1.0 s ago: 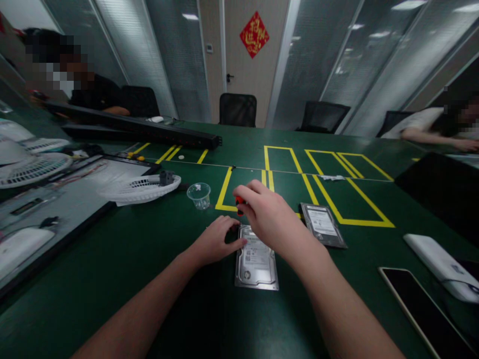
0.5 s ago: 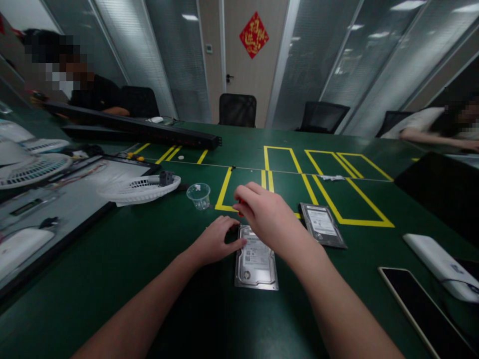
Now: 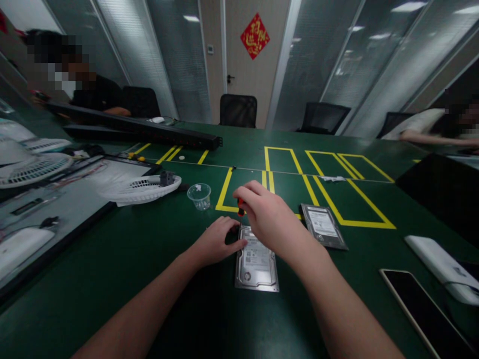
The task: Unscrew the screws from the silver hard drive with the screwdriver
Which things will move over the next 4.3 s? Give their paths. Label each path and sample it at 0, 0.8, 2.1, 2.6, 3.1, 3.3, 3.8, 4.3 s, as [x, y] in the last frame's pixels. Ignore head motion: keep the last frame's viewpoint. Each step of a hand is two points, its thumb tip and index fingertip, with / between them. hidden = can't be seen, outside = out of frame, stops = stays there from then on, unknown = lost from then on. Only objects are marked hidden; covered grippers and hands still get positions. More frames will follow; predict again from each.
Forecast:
right hand: [247, 206]/[235, 202] [242, 206]/[240, 201] [247, 205]/[235, 200] [241, 205]/[240, 199] [245, 204]/[234, 200] [237, 207]/[236, 204] [240, 203]/[235, 199] [236, 204]/[237, 205]

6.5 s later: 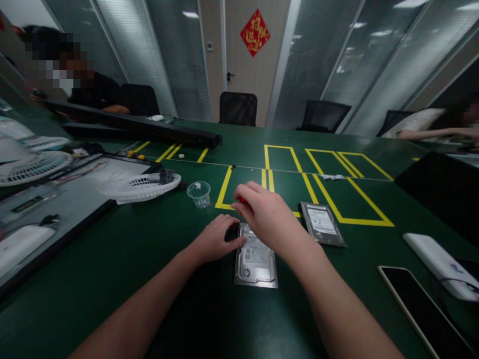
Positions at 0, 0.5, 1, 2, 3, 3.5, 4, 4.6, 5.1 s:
right hand: [237, 203]/[236, 203] [240, 202]/[236, 200] [236, 204]/[236, 203] [236, 205]/[234, 201] [237, 203]/[236, 200] [241, 202]/[235, 200] [237, 204]/[236, 203] [246, 200]/[234, 195] [238, 202]/[237, 201]

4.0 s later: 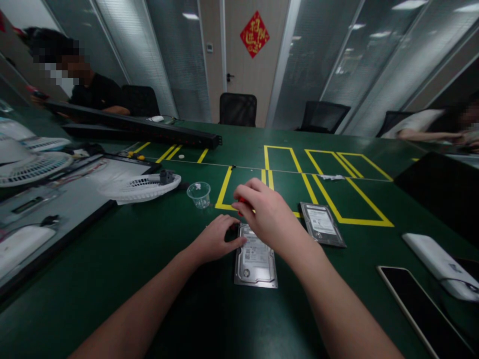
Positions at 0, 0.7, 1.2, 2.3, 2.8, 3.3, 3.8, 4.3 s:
right hand: [237, 204]/[236, 203] [246, 200]/[234, 195] [237, 202]/[237, 201] [237, 205]/[236, 203] [241, 203]/[235, 199] [236, 206]/[236, 200] [241, 203]/[239, 200] [238, 206]/[237, 203]

